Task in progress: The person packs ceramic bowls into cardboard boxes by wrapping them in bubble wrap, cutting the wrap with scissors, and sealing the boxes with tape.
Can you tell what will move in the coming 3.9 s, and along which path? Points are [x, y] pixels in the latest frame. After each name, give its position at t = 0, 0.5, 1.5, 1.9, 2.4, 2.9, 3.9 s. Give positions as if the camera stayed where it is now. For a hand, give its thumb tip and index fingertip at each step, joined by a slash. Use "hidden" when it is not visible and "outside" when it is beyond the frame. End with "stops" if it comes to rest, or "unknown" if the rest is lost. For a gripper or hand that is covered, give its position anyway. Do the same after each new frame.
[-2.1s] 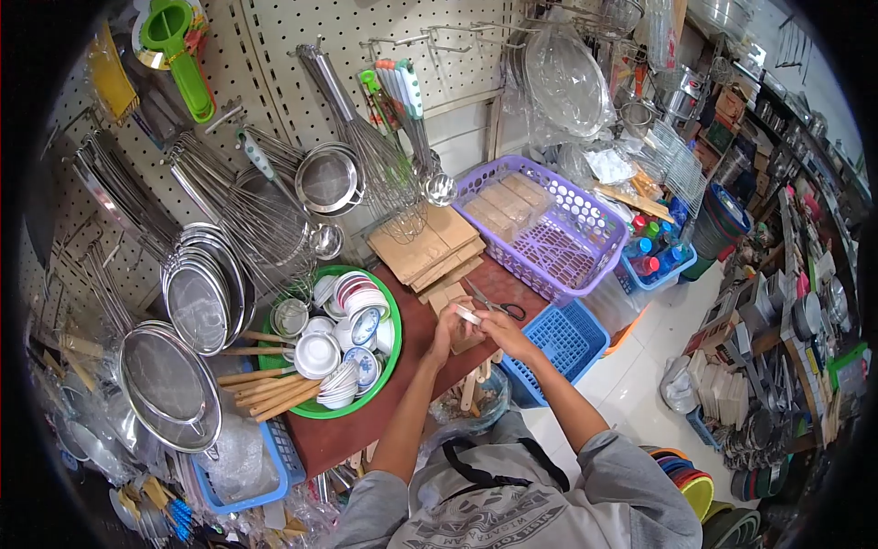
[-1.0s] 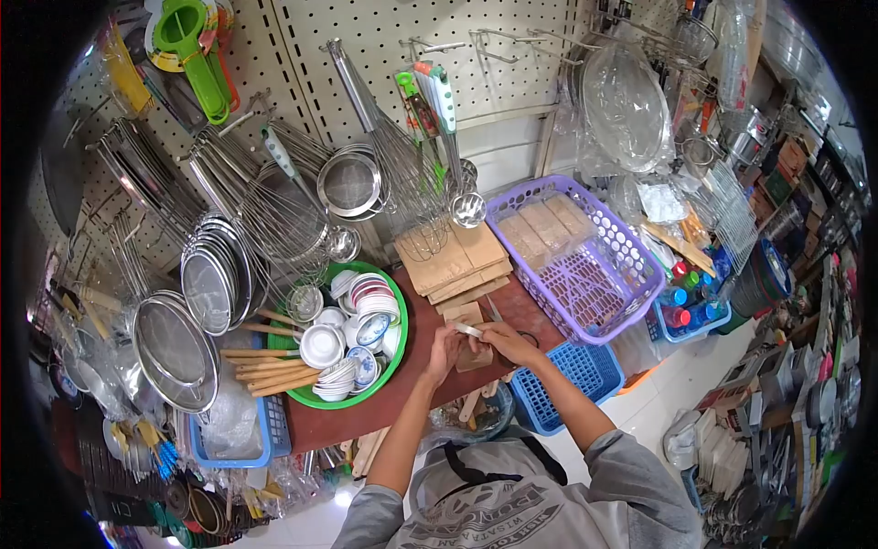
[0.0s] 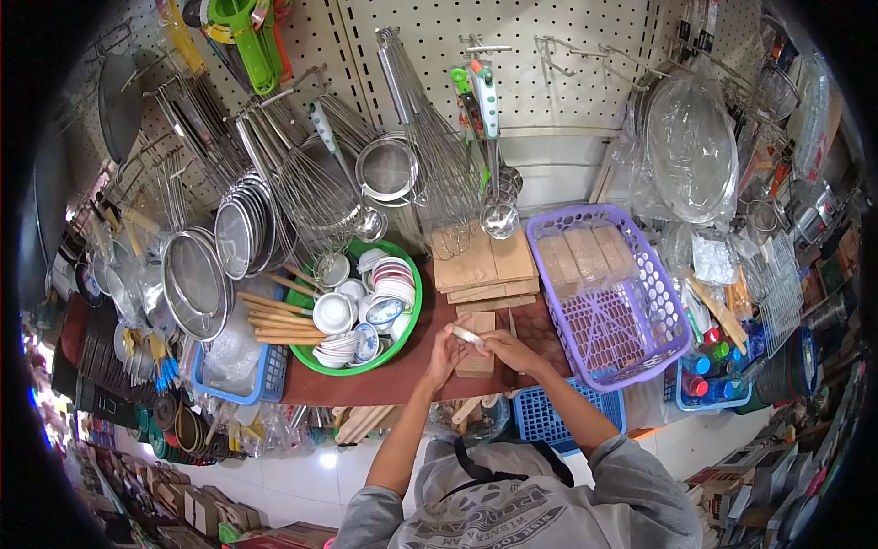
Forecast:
roll of clear tape: [466, 336] [478, 343] [487, 341] [491, 346] stops
left hand: [448, 323]/[473, 318] [459, 330]/[480, 325] [470, 334]/[487, 326] [480, 340]/[482, 326] [477, 339]/[488, 328] [480, 339]/[487, 327] [493, 347]/[491, 332]
right hand: [481, 343]/[487, 356] [495, 347]/[491, 360] [504, 344]/[506, 359] [504, 347]/[503, 363] [503, 351]/[502, 364] [504, 353]/[504, 366] [509, 350]/[516, 367]

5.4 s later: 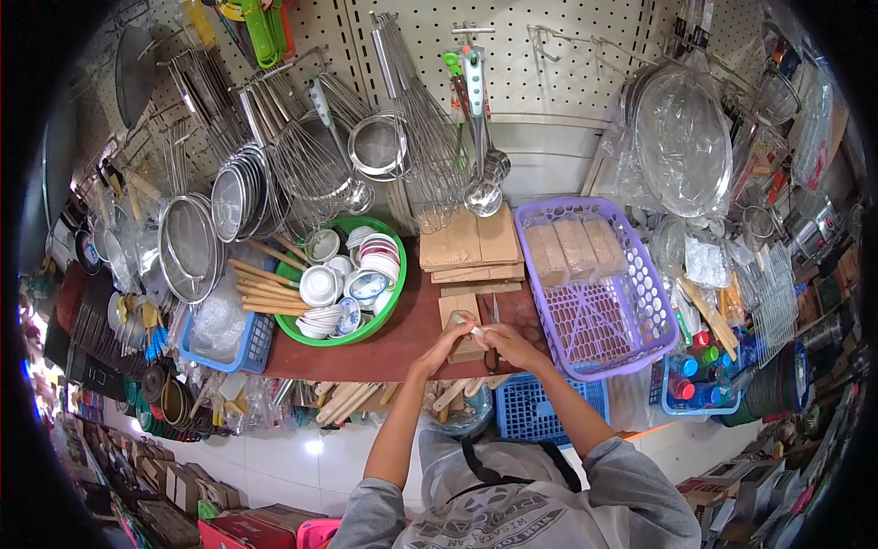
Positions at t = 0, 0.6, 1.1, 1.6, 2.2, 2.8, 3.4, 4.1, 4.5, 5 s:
roll of clear tape: [471, 325] [470, 326] [483, 343] [470, 335] stops
left hand: [468, 321]/[472, 321] [475, 322]/[471, 328] [486, 331]/[481, 332] [454, 313]/[481, 327] stops
right hand: [481, 333]/[492, 346] [484, 335]/[490, 351] [489, 343]/[486, 326] [483, 349]/[489, 353] [476, 335]/[468, 339] [475, 335]/[472, 342] [478, 337]/[477, 345] stops

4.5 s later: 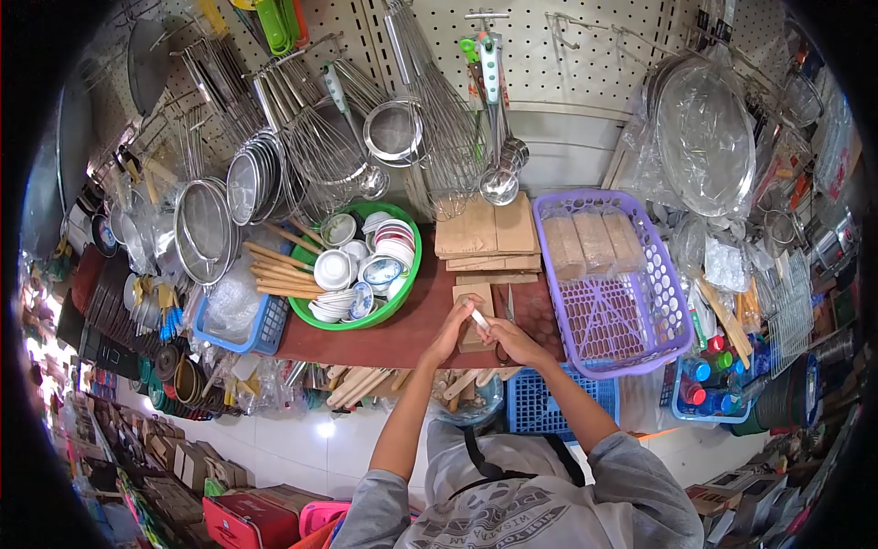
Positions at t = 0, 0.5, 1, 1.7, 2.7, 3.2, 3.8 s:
left hand: [468, 302]/[480, 306] [468, 302]/[480, 305] [466, 300]/[479, 305] [465, 301]/[477, 308] [467, 296]/[483, 310] [434, 290]/[475, 296] [439, 299]/[455, 295]
right hand: [487, 331]/[485, 339] [488, 333]/[485, 339] [485, 333]/[484, 337] [488, 335]/[479, 337] [504, 326]/[504, 321] [497, 304]/[498, 300] [489, 311]/[490, 309]

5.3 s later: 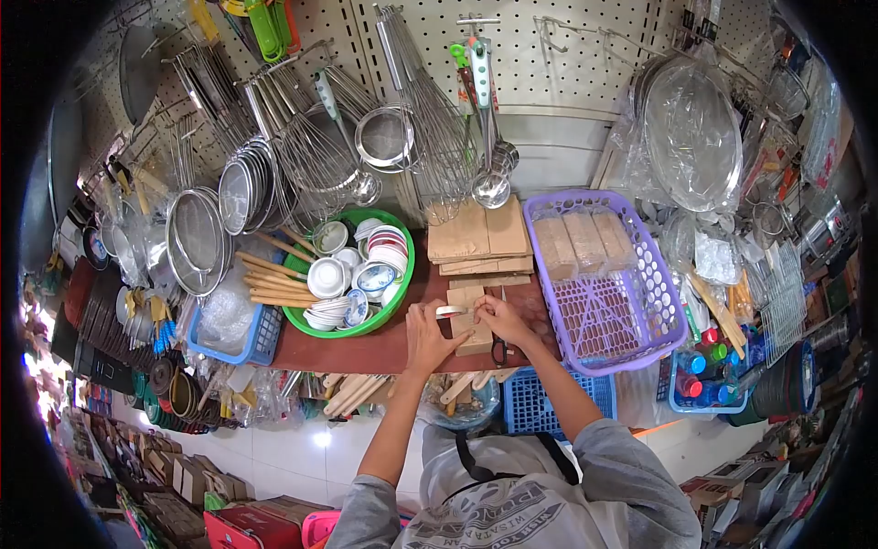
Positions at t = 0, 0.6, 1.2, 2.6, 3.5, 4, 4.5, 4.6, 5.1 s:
black-handled scissors: [499, 338] [499, 338] [499, 338] [499, 338] [502, 329] [483, 317] [475, 300] stops
right hand: [475, 311]/[475, 312] [474, 312]/[475, 312] [469, 314]/[473, 316] [472, 318]/[480, 312] [495, 356]/[515, 331] [474, 345]/[486, 325] [470, 319]/[484, 306] stops

